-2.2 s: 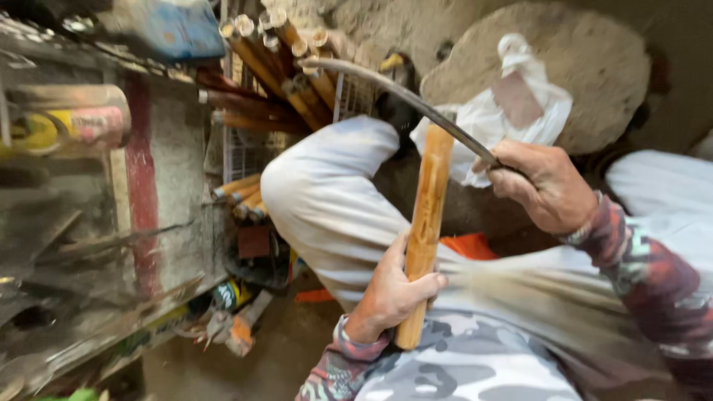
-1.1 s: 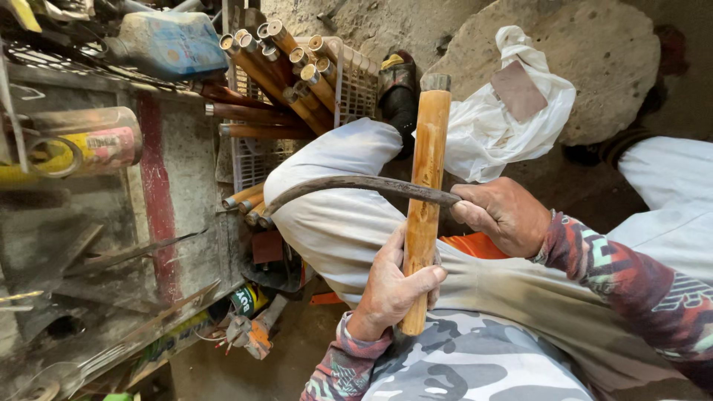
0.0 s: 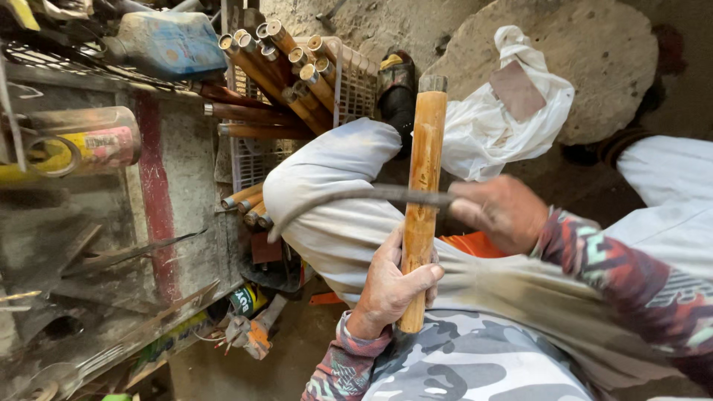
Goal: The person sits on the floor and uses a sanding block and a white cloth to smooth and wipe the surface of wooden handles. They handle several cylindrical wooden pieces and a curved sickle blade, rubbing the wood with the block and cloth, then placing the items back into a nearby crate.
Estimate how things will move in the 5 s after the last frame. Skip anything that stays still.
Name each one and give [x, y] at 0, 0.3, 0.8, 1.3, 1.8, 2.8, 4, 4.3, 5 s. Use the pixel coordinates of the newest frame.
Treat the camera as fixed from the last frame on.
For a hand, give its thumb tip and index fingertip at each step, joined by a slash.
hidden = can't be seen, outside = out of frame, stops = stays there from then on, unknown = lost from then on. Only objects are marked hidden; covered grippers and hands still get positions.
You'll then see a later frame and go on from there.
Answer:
wooden handle with metal ferrule: [422, 205] [421, 199] [420, 203] [423, 203] [423, 207] [431, 219] [435, 222] [429, 219] [428, 208]
curved sickle with wooden grip: [429, 198] [431, 185] [427, 194] [428, 199] [424, 214] [448, 143] [459, 120] [452, 124] [437, 167]
left hand: [438, 269]/[433, 236] [437, 266]/[431, 233] [438, 265]/[431, 233] [440, 265]/[433, 223] [438, 267]/[434, 227] [441, 282]/[438, 234] [441, 289]/[434, 233] [438, 283]/[431, 229] [437, 273]/[424, 217]
right hand: [454, 204]/[459, 205] [455, 204]/[465, 210] [451, 206]/[459, 209] [454, 203]/[458, 202] [449, 204]/[459, 205] [475, 164]/[477, 175] [489, 139]/[499, 157] [479, 147]/[490, 163] [459, 193]/[467, 199]

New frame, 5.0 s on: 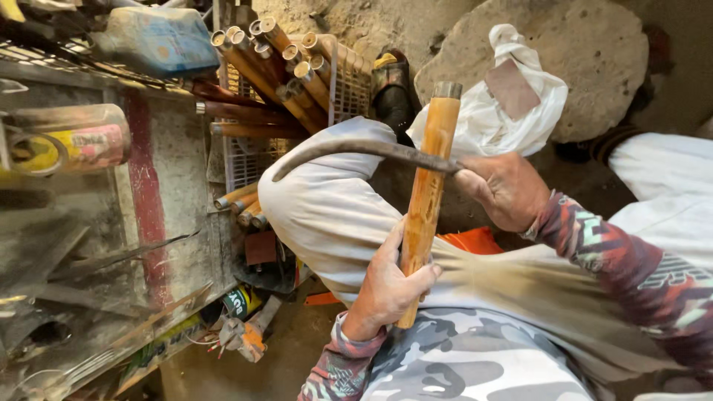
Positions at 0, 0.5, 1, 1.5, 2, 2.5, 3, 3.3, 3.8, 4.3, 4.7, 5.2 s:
wooden handle with metal ferrule: [426, 205] [418, 193] [419, 201] [439, 208] [421, 196] [420, 188] [423, 175] [428, 173] [465, 160] [470, 141] [468, 136] [458, 130]
curved sickle with wooden grip: [435, 164] [421, 199] [446, 150] [478, 117] [475, 108] [474, 108] [452, 129] [533, 50] [612, 38] [609, 47] [605, 42] [608, 37]
brown sandpaper piece: [511, 89] [511, 89] [511, 89] [511, 89] [511, 89] [511, 89] [511, 89] [511, 89] [511, 89] [511, 89] [511, 89] [510, 73]
left hand: [435, 270]/[422, 214] [436, 260]/[427, 227] [407, 244]/[435, 210] [439, 247]/[451, 222] [407, 238]/[448, 218] [406, 217]/[451, 206] [414, 207]/[452, 195] [443, 228]/[446, 190] [476, 211]/[469, 182] [487, 179]/[478, 155] [479, 194]/[472, 183] [467, 187]/[461, 171]
right hand: [457, 190]/[465, 196] [444, 211]/[452, 210] [473, 163]/[482, 183] [506, 134]/[501, 164] [504, 135]/[499, 163] [501, 132]/[494, 158] [476, 149]/[480, 175] [532, 79]/[529, 97] [597, 76]/[621, 52] [590, 84]/[632, 42] [590, 81]/[650, 31] [528, 100]/[546, 73]

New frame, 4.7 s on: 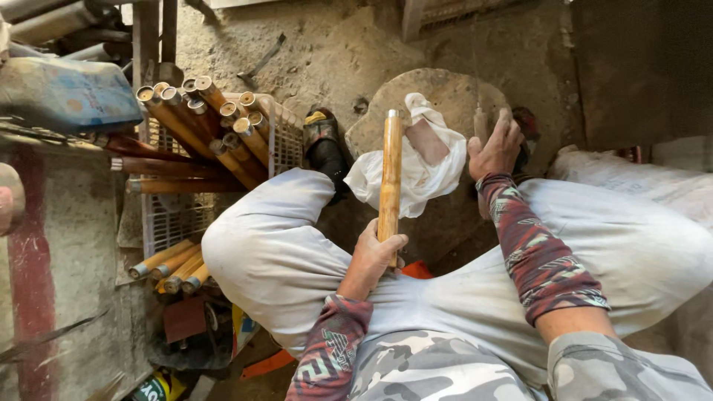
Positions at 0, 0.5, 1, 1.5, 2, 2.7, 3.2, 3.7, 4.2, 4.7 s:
wooden handle with metal ferrule: [390, 187] [381, 182] [379, 188] [365, 190] [362, 191] [362, 186] [366, 196] [363, 196] [363, 207] [363, 189]
brown sandpaper piece: [427, 141] [419, 141] [384, 161] hidden hidden hidden hidden hidden hidden hidden
left hand: [405, 237]/[397, 227] [394, 231]/[387, 217] [372, 220]/[383, 211] [354, 224]/[366, 214] [344, 220]/[358, 205] [347, 218]/[358, 202] [349, 226]/[364, 227] [346, 225]/[363, 225] stops
right hand: [474, 143]/[506, 110] [432, 156]/[442, 136] [410, 179]/[391, 156] [383, 207]/[355, 179] [379, 212]/[354, 175] [373, 187]/[358, 162] [394, 159]/[377, 134] [374, 196]/[363, 177] [379, 160]/[363, 135] [378, 215]/[357, 188]

